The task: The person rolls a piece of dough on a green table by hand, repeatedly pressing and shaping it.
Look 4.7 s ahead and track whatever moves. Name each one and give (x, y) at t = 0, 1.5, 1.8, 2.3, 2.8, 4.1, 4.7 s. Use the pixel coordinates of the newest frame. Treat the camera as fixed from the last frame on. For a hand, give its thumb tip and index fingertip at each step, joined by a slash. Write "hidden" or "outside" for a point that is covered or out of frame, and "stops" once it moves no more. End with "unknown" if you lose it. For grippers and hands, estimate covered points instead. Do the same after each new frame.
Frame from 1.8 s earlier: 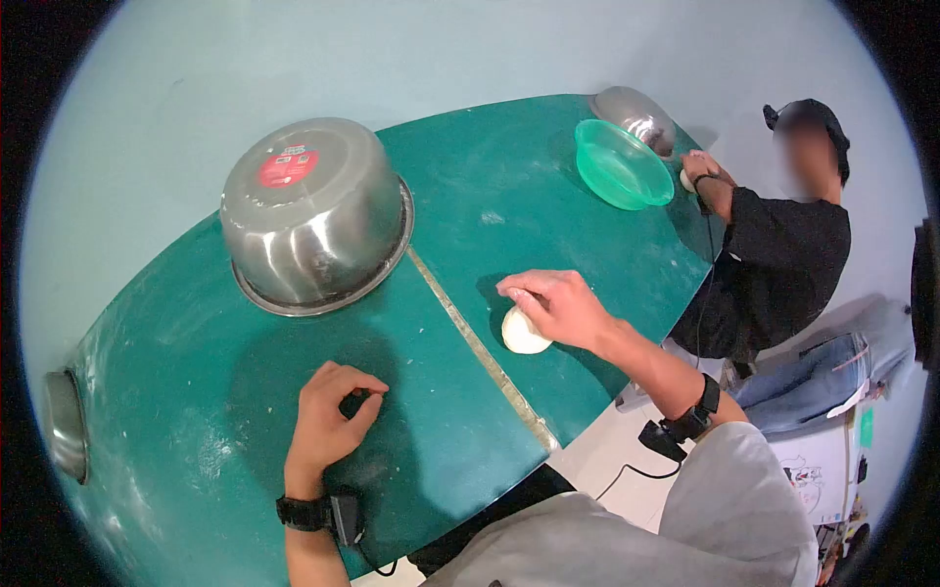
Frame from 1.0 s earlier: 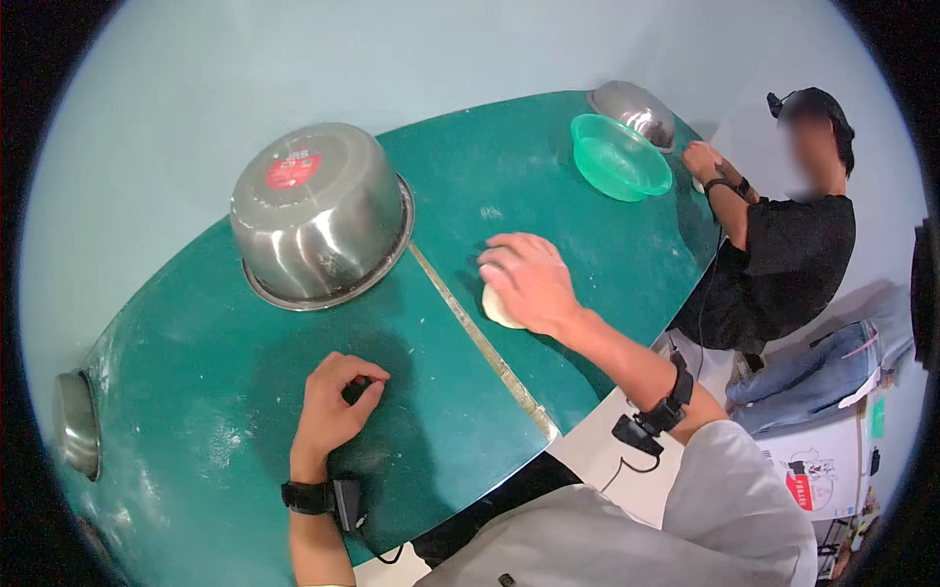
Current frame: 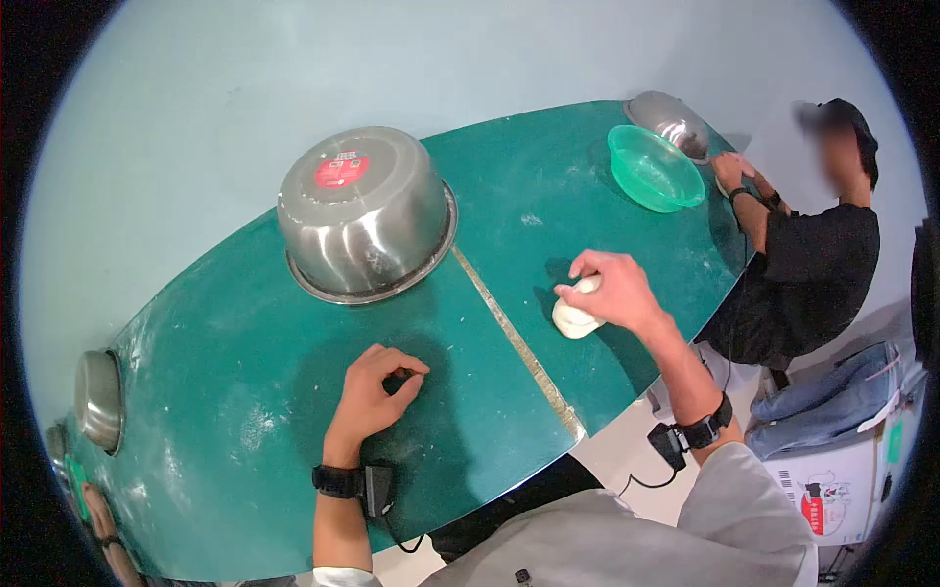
small pale dough ball: (579, 308) (563, 288) (565, 305) (553, 314) (549, 288) (546, 304) (538, 271)
right hand: (554, 295)/(574, 277) (536, 233)/(539, 226) (569, 262)/(558, 247) (530, 285)/(530, 283) (527, 244)/(528, 249) (522, 286)/(525, 291) (485, 228)/(511, 245)

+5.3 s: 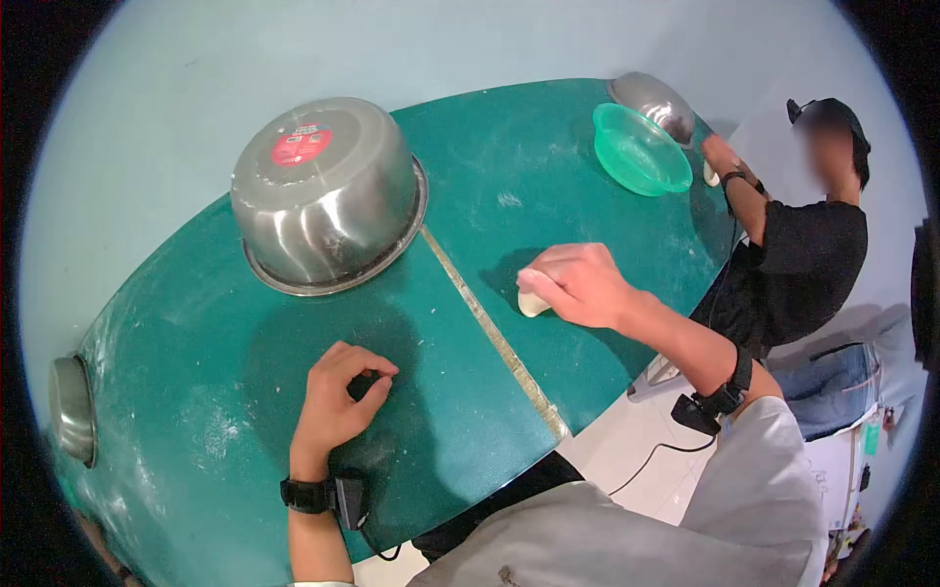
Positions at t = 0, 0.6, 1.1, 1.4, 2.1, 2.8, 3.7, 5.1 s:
small pale dough ball: (538, 295) (517, 237) (548, 248) (562, 279) (545, 239) (579, 262) (601, 266) (564, 273)
right hand: (530, 285)/(534, 291) (480, 181)/(498, 212) (513, 228)/(528, 228) (554, 258)/(562, 252) (506, 192)/(529, 210) (563, 239)/(575, 238) (607, 223)/(590, 225) (555, 259)/(557, 258)

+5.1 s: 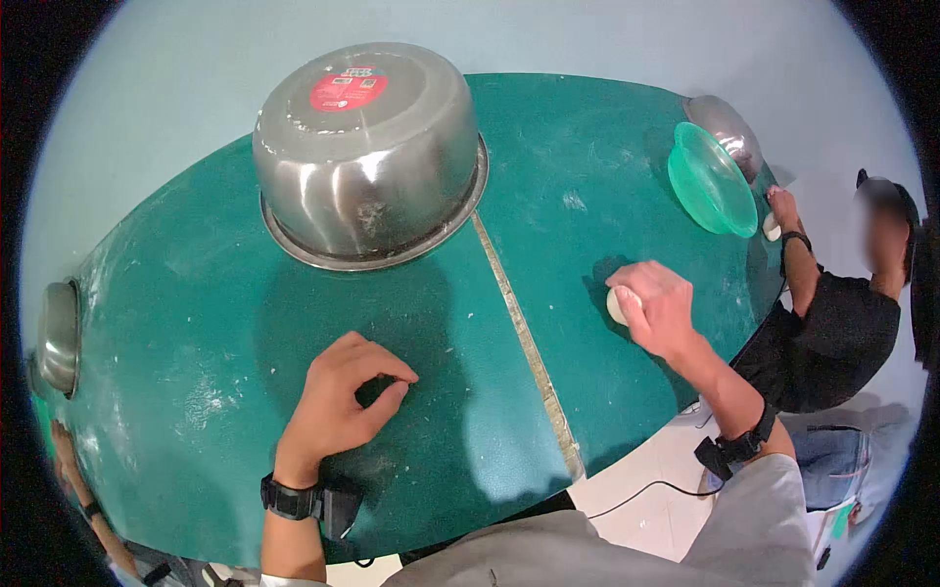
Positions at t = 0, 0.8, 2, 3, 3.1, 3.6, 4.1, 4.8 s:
small pale dough ball: (624, 304) (624, 282) (629, 287) (626, 287) (627, 286) (659, 334) (630, 301) (600, 271)
right hand: (620, 286)/(619, 284) (623, 252)/(619, 257) (630, 254)/(622, 259) (625, 254)/(617, 259) (626, 253)/(617, 258) (684, 282)/(648, 294) (567, 330)/(584, 322) (603, 213)/(582, 223)

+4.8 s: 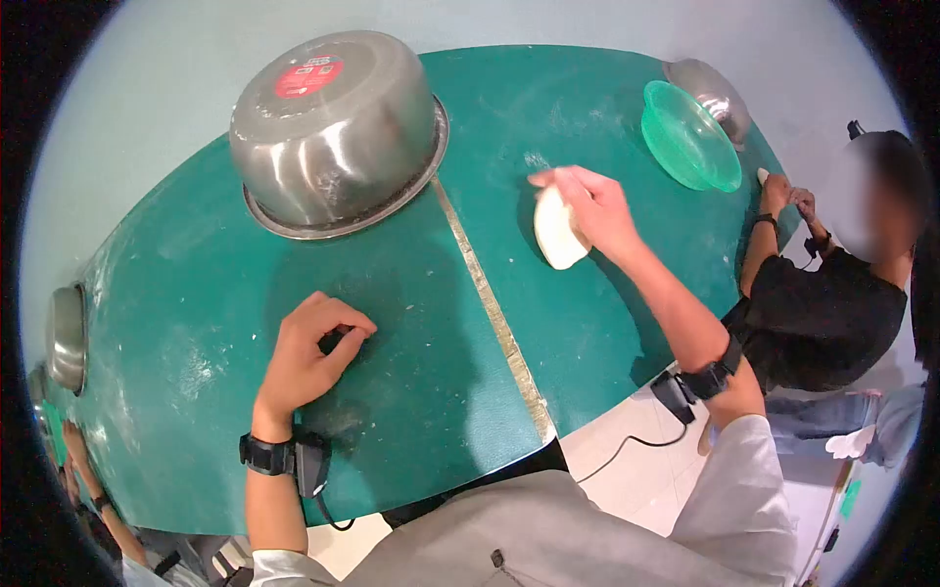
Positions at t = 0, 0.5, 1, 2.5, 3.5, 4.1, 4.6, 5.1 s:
small pale dough ball: (561, 226) (584, 304) (537, 263) (587, 228) (569, 220) (572, 335) (552, 273) (537, 304)
right hand: (558, 167)/(541, 180) (599, 285)/(593, 278) (503, 204)/(527, 224) (589, 173)/(563, 185) (546, 147)/(543, 170) (533, 302)/(568, 309) (511, 220)/(525, 223) (523, 288)/(518, 279)

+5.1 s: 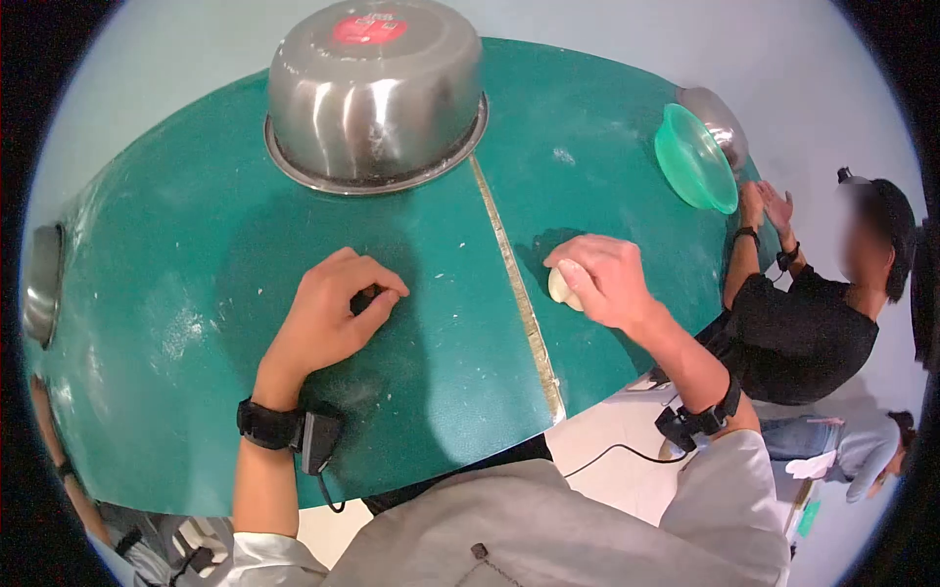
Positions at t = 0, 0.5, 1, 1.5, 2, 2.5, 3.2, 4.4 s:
small pale dough ball: (568, 285) (563, 254) (569, 272) (585, 219) (596, 273) (589, 237) (587, 277) (570, 254)
right hand: (560, 267)/(550, 260) (544, 205)/(540, 203) (541, 268)/(558, 261) (600, 159)/(581, 180) (608, 238)/(594, 231) (593, 171)/(582, 189) (586, 245)/(581, 257) (551, 228)/(557, 236)

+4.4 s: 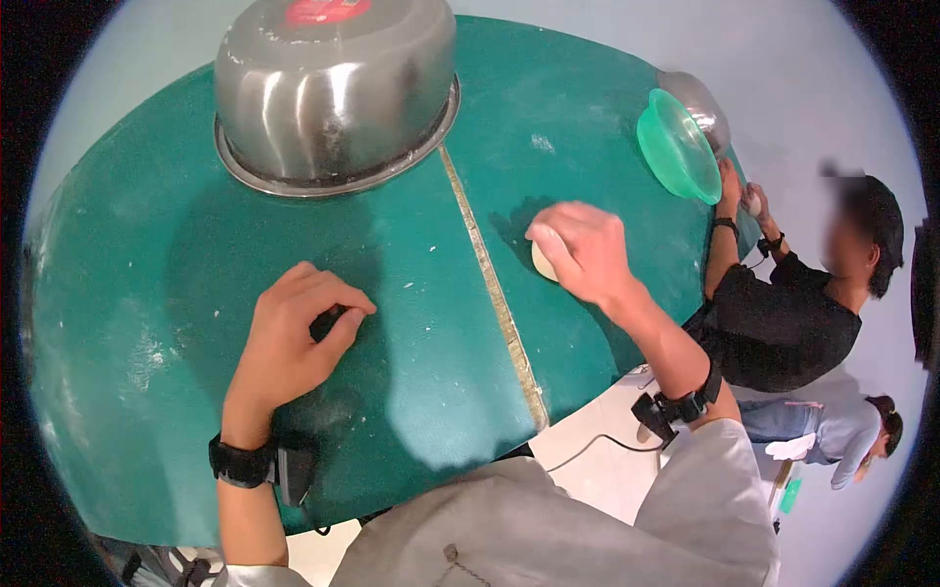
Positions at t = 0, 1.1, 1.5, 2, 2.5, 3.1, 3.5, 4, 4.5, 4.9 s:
small pale dough ball: (552, 257) (545, 239) (559, 186) (574, 236) (522, 237) (558, 225) (551, 204) (542, 180) (564, 272) (558, 254)
right hand: (532, 229)/(538, 235) (520, 231)/(529, 220) (556, 121)/(543, 127) (584, 188)/(565, 197) (472, 176)/(492, 199) (591, 190)/(566, 187) (497, 222)/(505, 222) (540, 124)/(529, 132) (578, 251)/(567, 243) (494, 259)/(507, 260)

